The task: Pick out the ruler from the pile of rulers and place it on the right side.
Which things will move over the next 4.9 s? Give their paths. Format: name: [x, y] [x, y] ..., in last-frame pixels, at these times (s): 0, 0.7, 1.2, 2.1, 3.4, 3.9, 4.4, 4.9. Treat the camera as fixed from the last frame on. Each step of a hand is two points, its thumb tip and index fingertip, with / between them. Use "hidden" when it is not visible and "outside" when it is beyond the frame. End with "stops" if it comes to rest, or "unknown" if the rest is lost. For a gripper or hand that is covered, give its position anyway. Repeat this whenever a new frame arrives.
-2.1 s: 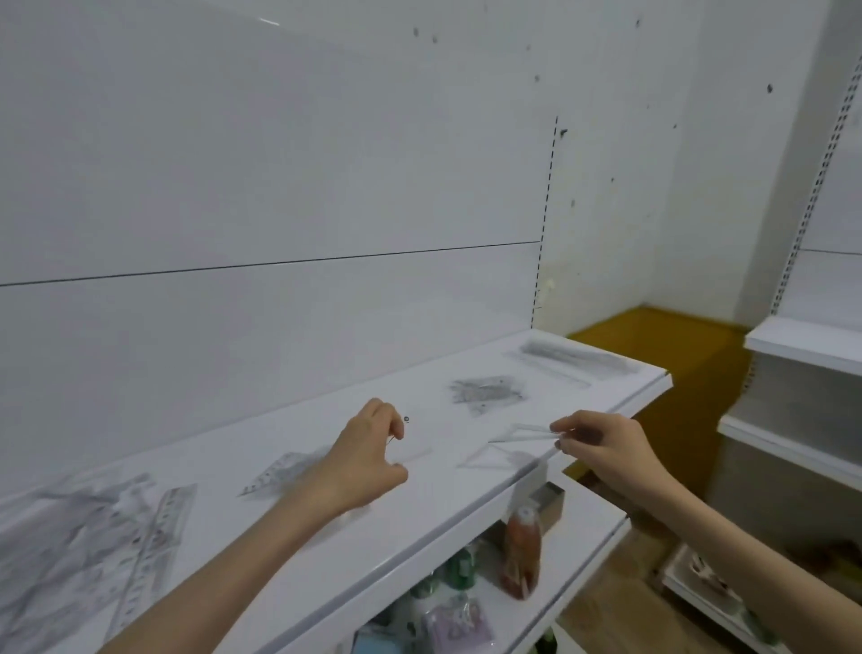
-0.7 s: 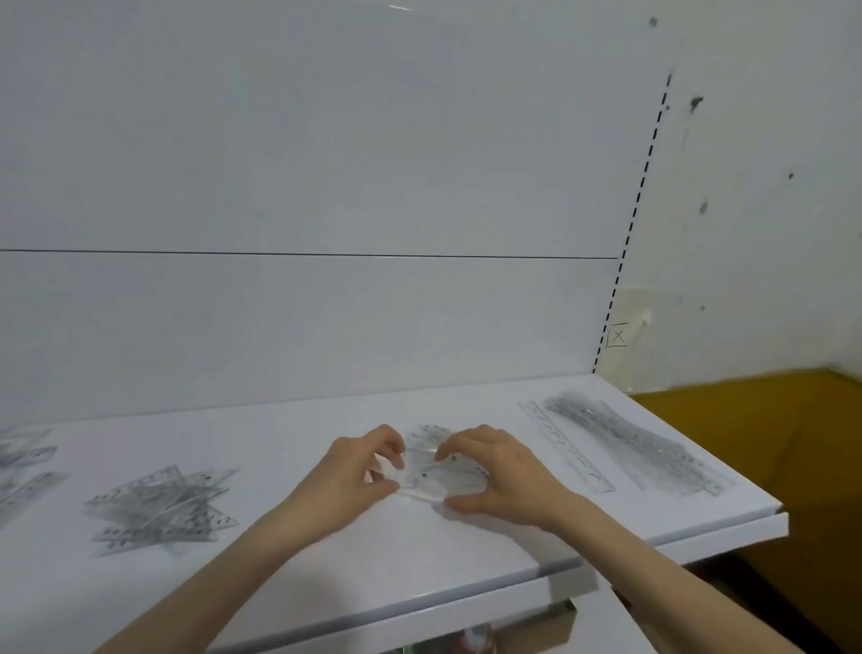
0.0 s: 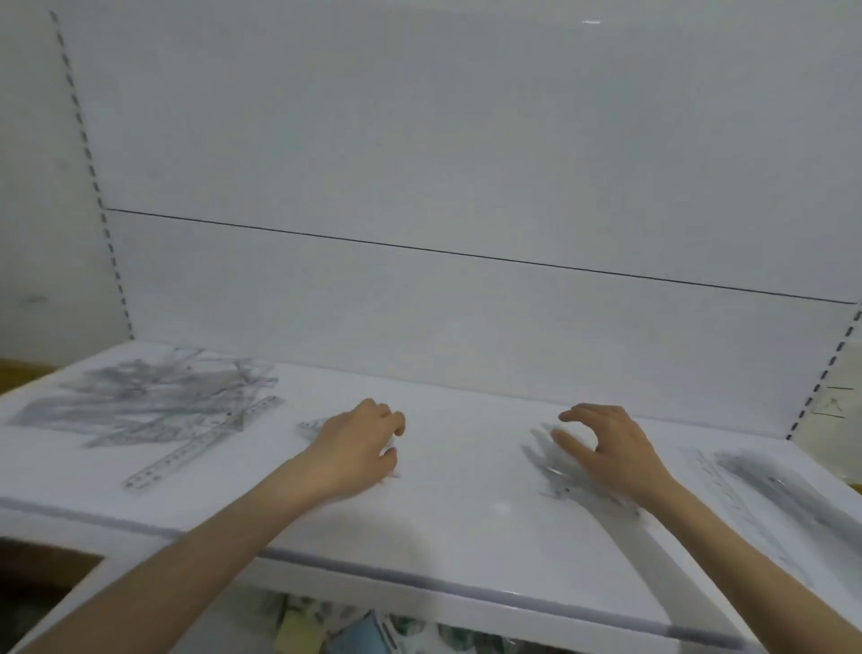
clear numbered set square: hidden hidden hidden [117, 368] [672, 472] [665, 471] [672, 490] [533, 440]
clear straight ruler: hidden hidden hidden [141, 379] outside [849, 525] hidden hidden
left hand: [396, 435]/[404, 420] [23, 449]/[32, 437] [80, 380]/[97, 347] [84, 379]/[93, 369] [677, 506]/[676, 449] [680, 506]/[664, 459] [671, 512]/[658, 477] [424, 448]/[428, 439]
right hand: [553, 430]/[557, 420] [183, 422]/[196, 389] [148, 382]/[158, 384] [145, 400]/[151, 372] outside [855, 527]/outside [673, 516]/[659, 460] [531, 465]/[526, 419]

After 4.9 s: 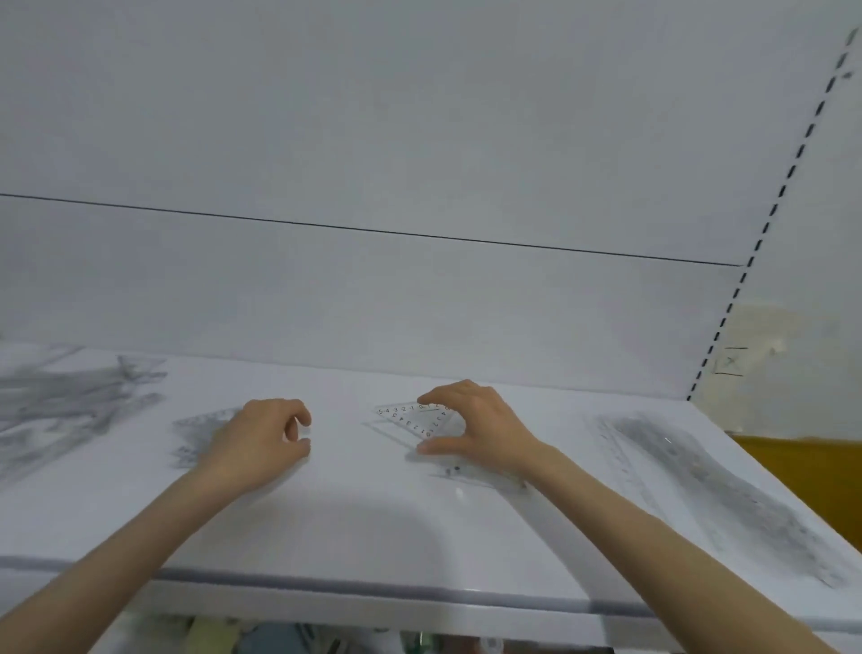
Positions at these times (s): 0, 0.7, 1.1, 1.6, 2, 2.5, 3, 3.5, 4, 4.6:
clear plastic set square: hidden hidden hidden [12, 397] [17, 385] [16, 358] [83, 376] [211, 399] [577, 472] [478, 443]
clear plastic set square: hidden hidden hidden hidden outside outside [6, 369] [123, 378] [364, 419] [379, 437]
left hand: [306, 438]/[311, 428] outside outside outside outside outside outside [120, 395]/[114, 374] [354, 425]/[373, 378] [366, 452]/[368, 411]
right hand: [414, 446]/[417, 399] [166, 439]/[189, 402] [67, 429]/[80, 396] [34, 417]/[46, 401] [44, 381]/[56, 393] [36, 350]/[26, 350] [103, 367]/[93, 363] [221, 389]/[215, 384] [580, 511]/[575, 458] [482, 435]/[494, 454]

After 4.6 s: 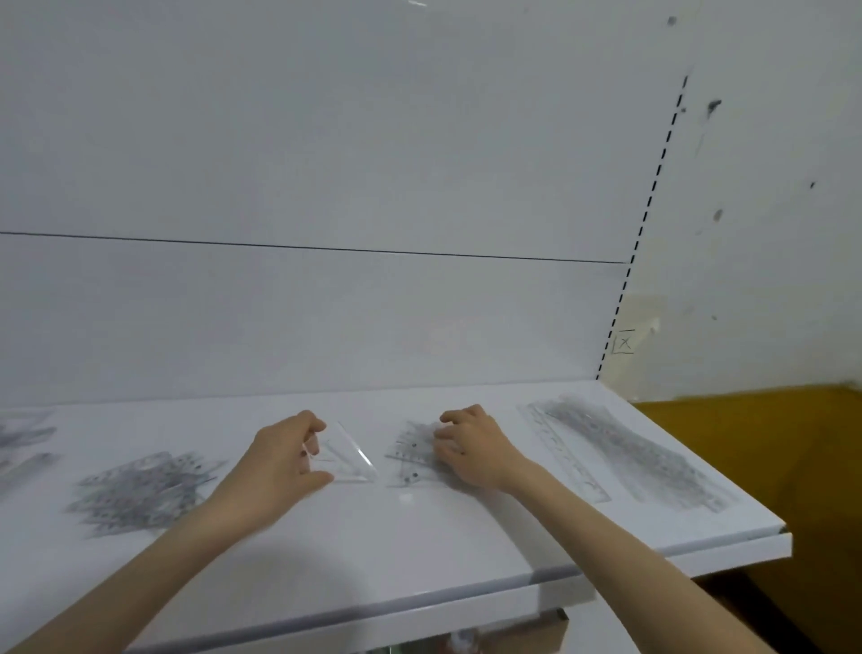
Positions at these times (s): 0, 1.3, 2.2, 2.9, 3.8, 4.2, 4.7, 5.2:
clear plastic set square: hidden hidden outside outside [516, 482] [464, 448] hidden hidden
clear plastic set square: hidden hidden outside outside [381, 456] [381, 438] [384, 465] [433, 449]
left hand: [328, 476]/[325, 434] outside outside outside [368, 468]/[389, 422] [372, 456]/[376, 407] [380, 479]/[384, 423] [283, 454]/[292, 413]
right hand: [438, 440]/[449, 456] [49, 466]/[43, 444] outside [33, 419]/[16, 417] [532, 525]/[533, 487] [488, 458]/[481, 454] [414, 481]/[402, 434] [468, 453]/[459, 444]

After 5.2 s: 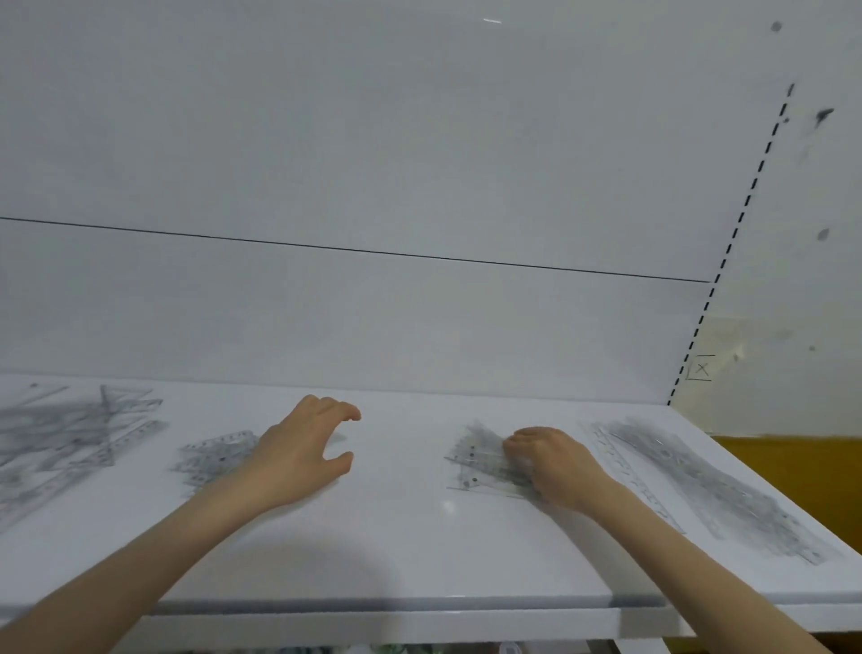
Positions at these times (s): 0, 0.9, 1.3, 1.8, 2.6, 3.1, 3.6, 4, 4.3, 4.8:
clear straight ruler: hidden outside outside outside [157, 374] [132, 399] [322, 422] [727, 496] [702, 471] [700, 471]
clear plastic set square: hidden hidden [11, 421] [5, 408] [266, 438] [203, 440] hidden hidden hidden hidden
left hand: [353, 442]/[363, 405] outside outside outside [135, 395]/[145, 377] [93, 415]/[124, 386] [307, 431]/[321, 404] [524, 453]/[533, 430] [498, 432]/[505, 418] [459, 413]/[463, 404]
right hand: [528, 463]/[518, 454] [28, 441]/[84, 394] outside/[20, 417] [28, 392]/[19, 395] [246, 458]/[270, 418] [148, 461]/[244, 420] [360, 449]/[347, 424] [728, 515]/[712, 485] [704, 475]/[690, 474] [661, 436]/[637, 418]

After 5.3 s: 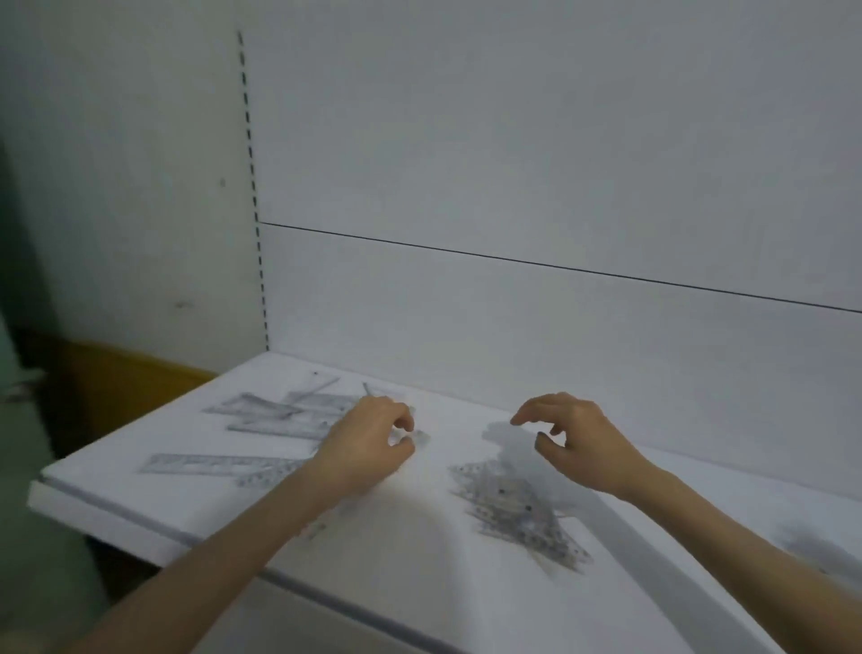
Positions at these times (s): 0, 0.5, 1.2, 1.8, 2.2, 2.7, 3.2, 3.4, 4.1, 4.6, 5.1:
clear plastic set square: [321, 384] [321, 384] [318, 402] [390, 371] [465, 392] [474, 454] [507, 495] hidden hidden hidden hidden
clear plastic set square: hidden [349, 390] [351, 408] [420, 380] [542, 443] [470, 490] hidden hidden hidden hidden hidden
clear numbered set square: [273, 476] [273, 476] [273, 476] [273, 476] [273, 476] [273, 476] [273, 476] [273, 476] [257, 453] [243, 421] [272, 392]
clear straight ruler with bold numbers: [332, 488] [332, 488] [332, 488] [332, 488] [332, 488] [332, 488] [332, 488] [332, 488] [252, 465] [173, 454] [173, 454]
left hand: [411, 430]/[413, 422] [253, 413]/[279, 378] [281, 398]/[291, 398] [341, 371]/[342, 382] [413, 388]/[428, 408] [422, 425]/[449, 407] [368, 419]/[388, 411] [291, 410]/[307, 410] [247, 455]/[244, 469] [241, 432]/[226, 437] [253, 418]/[263, 411]
right hand: [538, 432]/[509, 424] [337, 415]/[368, 412] [374, 417]/[357, 397] [440, 408]/[434, 402] [576, 473]/[562, 460] [490, 466]/[504, 422] [534, 517]/[542, 515] [494, 474]/[487, 471] [365, 466]/[337, 445] [338, 477]/[333, 490] [350, 474]/[328, 441]

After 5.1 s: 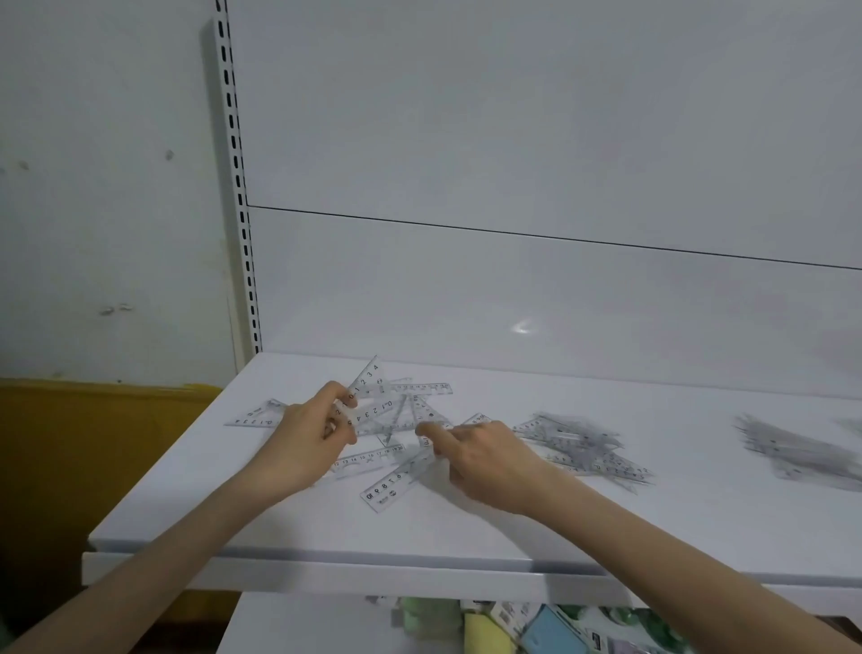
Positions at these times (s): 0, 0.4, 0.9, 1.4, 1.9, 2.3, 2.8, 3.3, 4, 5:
clear numbered set square: [361, 391] [412, 393] [538, 401] [507, 421] [859, 499] [789, 444] hidden hidden hidden hidden
clear plastic set square: [438, 452] [492, 409] [654, 453] [583, 428] hidden hidden hidden hidden hidden hidden
clear plastic set square: hidden hidden hidden hidden hidden hidden hidden hidden [322, 430] [419, 360]
clear plastic set square: hidden hidden hidden hidden hidden hidden hidden hidden [379, 427] [498, 388]
left hand: [345, 421]/[357, 411] [426, 418]/[405, 408] [546, 422]/[533, 397] [528, 444]/[518, 416] outside [754, 454]/[756, 451] [648, 426]/[640, 423] [375, 459]/[347, 418] [322, 434]/[319, 425] [409, 351]/[411, 362]
right hand: [456, 453]/[422, 428] [513, 420]/[504, 416] [685, 461]/[669, 439] [599, 414]/[577, 403] outside [846, 445]/[830, 427] [789, 389]/[762, 391] [432, 446]/[417, 396] [400, 422]/[418, 426] [550, 388]/[544, 388]

